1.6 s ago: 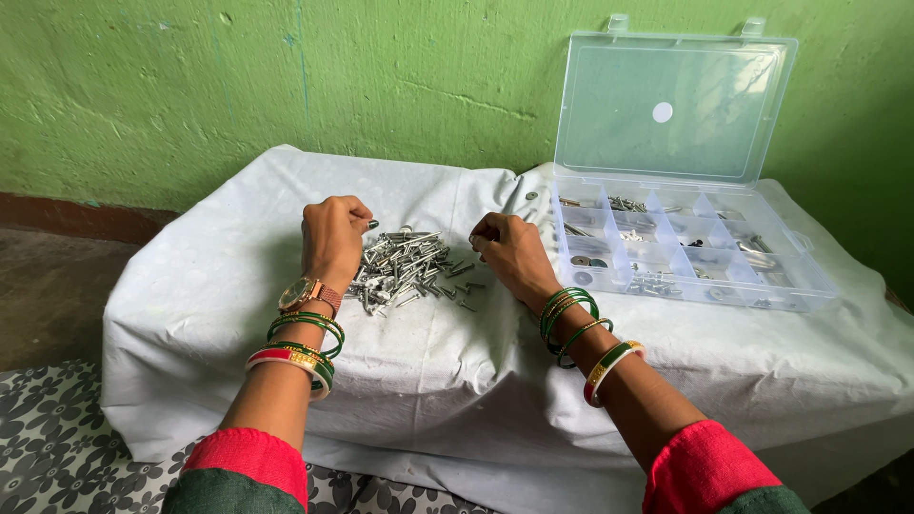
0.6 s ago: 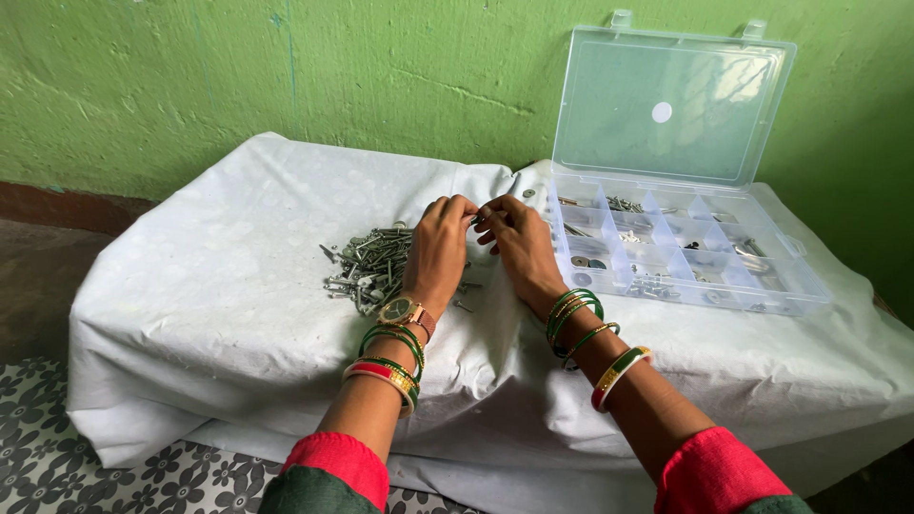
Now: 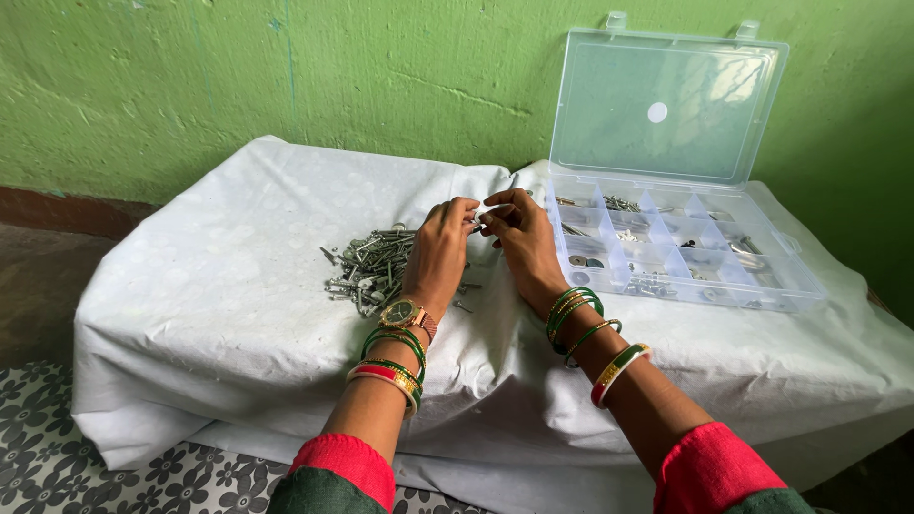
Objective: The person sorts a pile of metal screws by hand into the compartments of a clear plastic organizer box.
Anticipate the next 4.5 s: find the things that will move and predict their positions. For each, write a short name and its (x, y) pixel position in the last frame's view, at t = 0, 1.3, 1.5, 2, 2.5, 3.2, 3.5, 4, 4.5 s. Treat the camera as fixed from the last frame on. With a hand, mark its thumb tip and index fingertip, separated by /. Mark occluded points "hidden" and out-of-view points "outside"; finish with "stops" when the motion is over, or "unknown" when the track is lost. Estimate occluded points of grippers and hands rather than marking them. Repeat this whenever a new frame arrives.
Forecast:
round metal washer: (478, 224) (707, 267) hidden hidden hidden hidden hidden hidden hidden
left hand: (469, 223)/(472, 205) (477, 225)/(472, 214) (476, 226)/(470, 216) (464, 228)/(468, 218) (461, 221)/(462, 213) (358, 242)/(362, 240) (355, 235)/(360, 235) (430, 201)/(432, 200) (506, 186)/(504, 185)
right hand: (485, 215)/(486, 206) (726, 249)/(710, 247) (630, 201)/(627, 190) (483, 237)/(474, 219) (483, 240)/(477, 217) (487, 239)/(477, 224) (490, 240)/(478, 225) (496, 229)/(486, 208) (540, 224)/(522, 213)

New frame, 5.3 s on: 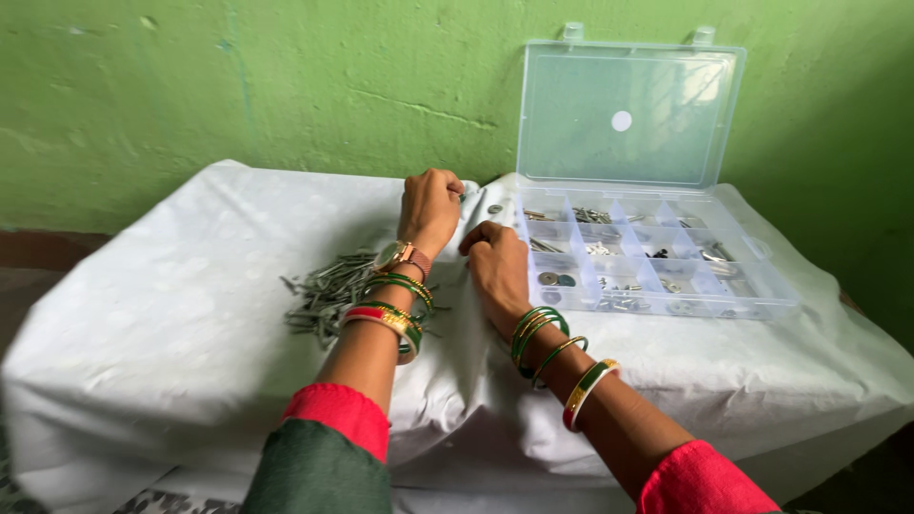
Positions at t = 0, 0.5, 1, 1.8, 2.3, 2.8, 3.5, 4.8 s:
screw with wide shiny round head: hidden hidden (366, 253) (409, 237) (421, 248) (418, 244) (413, 241) hidden
left hand: (451, 190)/(460, 187) (338, 233)/(339, 233) (355, 253)/(356, 248) (409, 236)/(403, 223) (409, 252)/(419, 239) (402, 252)/(414, 224) (398, 249)/(408, 229) (582, 218)/(591, 207)
right hand: (481, 249)/(466, 247) (477, 250)/(461, 250) (476, 253)/(458, 253) (473, 252)/(455, 255) (474, 253)/(456, 255) (472, 254)/(455, 257) (472, 254)/(455, 257) (460, 254)/(459, 250)

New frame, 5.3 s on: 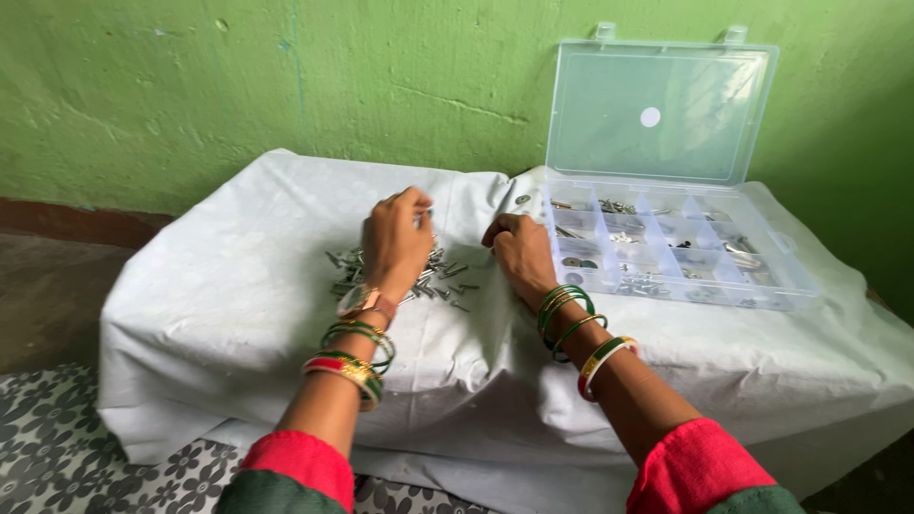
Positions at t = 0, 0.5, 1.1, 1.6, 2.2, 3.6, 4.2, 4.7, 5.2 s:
left hand: (425, 208)/(427, 202) (404, 236)/(405, 233) (418, 242)/(422, 236) (403, 237)/(412, 230) (414, 254)/(419, 250) (409, 244)/(405, 235) (445, 233)/(442, 220) stops
right hand: (505, 239)/(491, 242) (505, 240)/(488, 243) (502, 241)/(487, 244) (503, 244)/(486, 245) (504, 245)/(489, 246) (505, 245)/(489, 246) (464, 242)/(458, 222) (461, 243)/(455, 236) (469, 238)/(467, 238)

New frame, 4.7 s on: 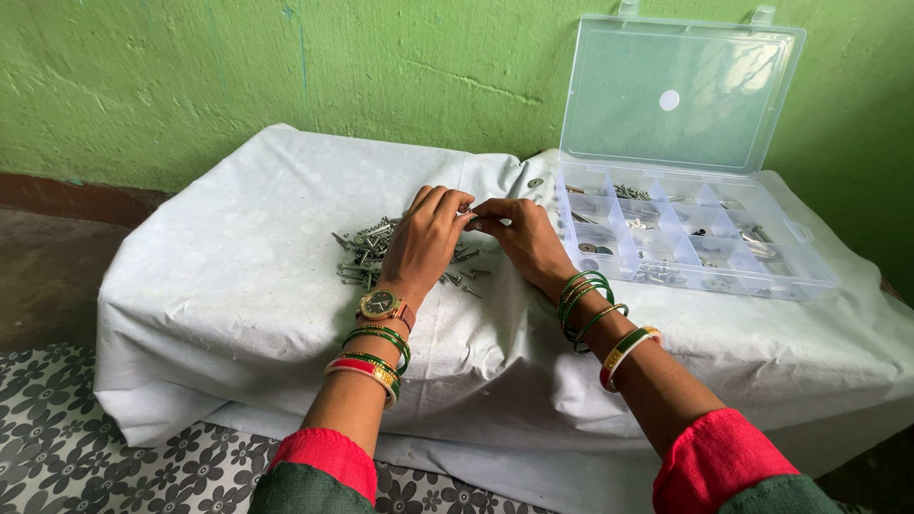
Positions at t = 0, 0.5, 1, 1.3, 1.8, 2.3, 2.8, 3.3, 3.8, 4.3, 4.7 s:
left hand: (471, 217)/(467, 201) (466, 216)/(464, 200) (463, 217)/(469, 201) (464, 219)/(462, 206) (464, 220)/(459, 212) (465, 217)/(456, 211) (465, 217)/(456, 210) (466, 217)/(457, 208) (469, 216)/(458, 208) (468, 217)/(457, 213) (453, 214)/(449, 213)
right hand: (477, 222)/(470, 216) (484, 218)/(482, 218) (485, 218)/(481, 218) (484, 211)/(484, 208) (491, 209)/(486, 201) (490, 211)/(488, 209) (493, 214)/(487, 211) (492, 215)/(484, 212) (487, 218)/(482, 212) (478, 223)/(471, 215) (493, 219)/(482, 213)

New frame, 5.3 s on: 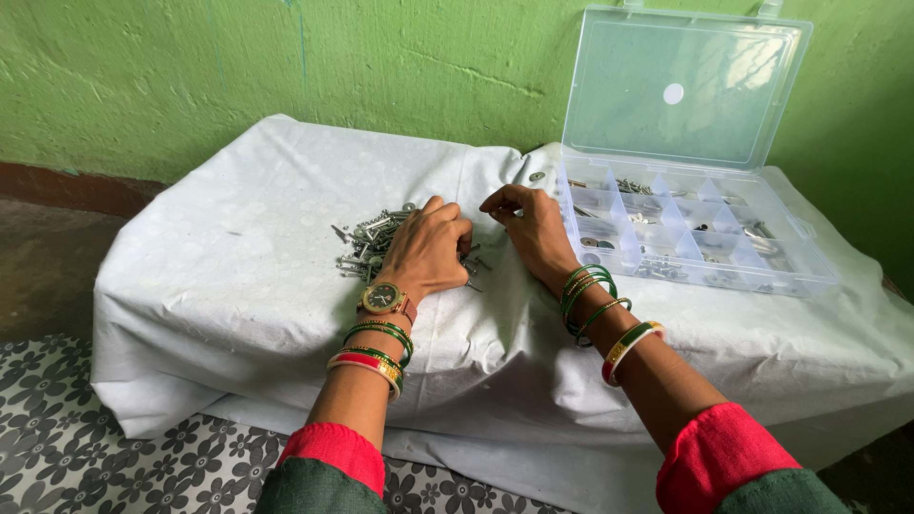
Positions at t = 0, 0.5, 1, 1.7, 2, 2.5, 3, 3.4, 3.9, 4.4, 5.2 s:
silver screw: hidden (469, 205) (469, 209) (488, 194) hidden hidden hidden hidden hidden hidden hidden
thin metal screw: hidden hidden hidden hidden hidden hidden hidden hidden (468, 209) (482, 207) (479, 191)
left hand: (449, 255)/(455, 257) (456, 204)/(457, 203) (471, 216)/(456, 212) (466, 208)/(455, 209) (467, 205)/(455, 206) (463, 204)/(455, 205) (457, 201)/(454, 199) (454, 196)/(452, 194) (459, 198)/(454, 196) (469, 218)/(461, 217) (462, 198)/(457, 183)
right hand: (498, 213)/(488, 208) (493, 210)/(484, 205) (476, 209)/(473, 211) (491, 197)/(492, 198) (506, 177)/(506, 171) (641, 154)/(645, 147) (486, 210)/(483, 203) (474, 240)/(470, 227) (484, 220)/(481, 216) (487, 206)/(487, 185) (488, 203)/(483, 199)

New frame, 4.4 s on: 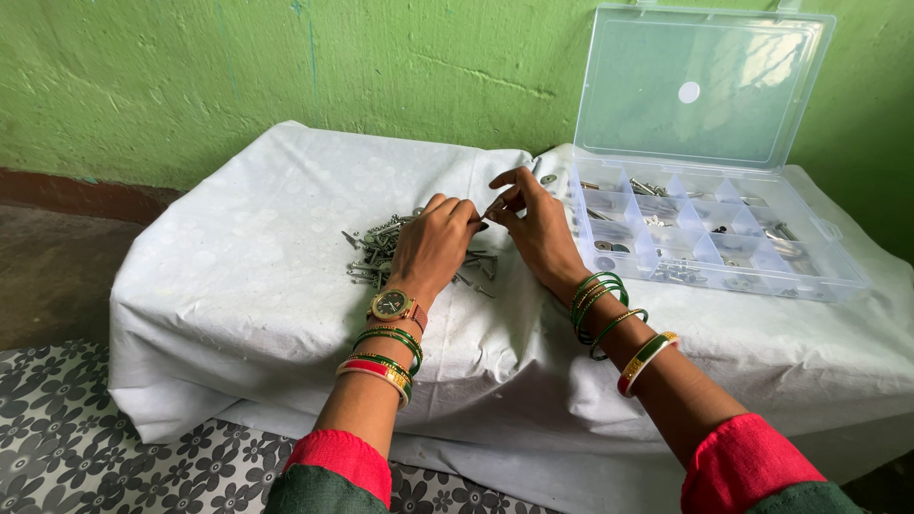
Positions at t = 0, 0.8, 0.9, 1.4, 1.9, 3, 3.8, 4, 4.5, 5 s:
left hand: (477, 224)/(469, 222) (470, 204)/(465, 188) (470, 204)/(467, 185) (479, 208)/(471, 203) (478, 205)/(469, 201) (467, 201)/(462, 197) (450, 216)/(451, 210) (455, 226)/(452, 222) (466, 204)/(461, 205) (471, 208)/(466, 205)
right hand: (495, 211)/(495, 190) (496, 209)/(491, 205) (498, 213)/(489, 206) (491, 214)/(487, 210) (494, 213)/(490, 208) (503, 194)/(505, 182) (490, 225)/(484, 215) (489, 227)/(486, 219) (487, 223)/(484, 218) (484, 213)/(483, 211)

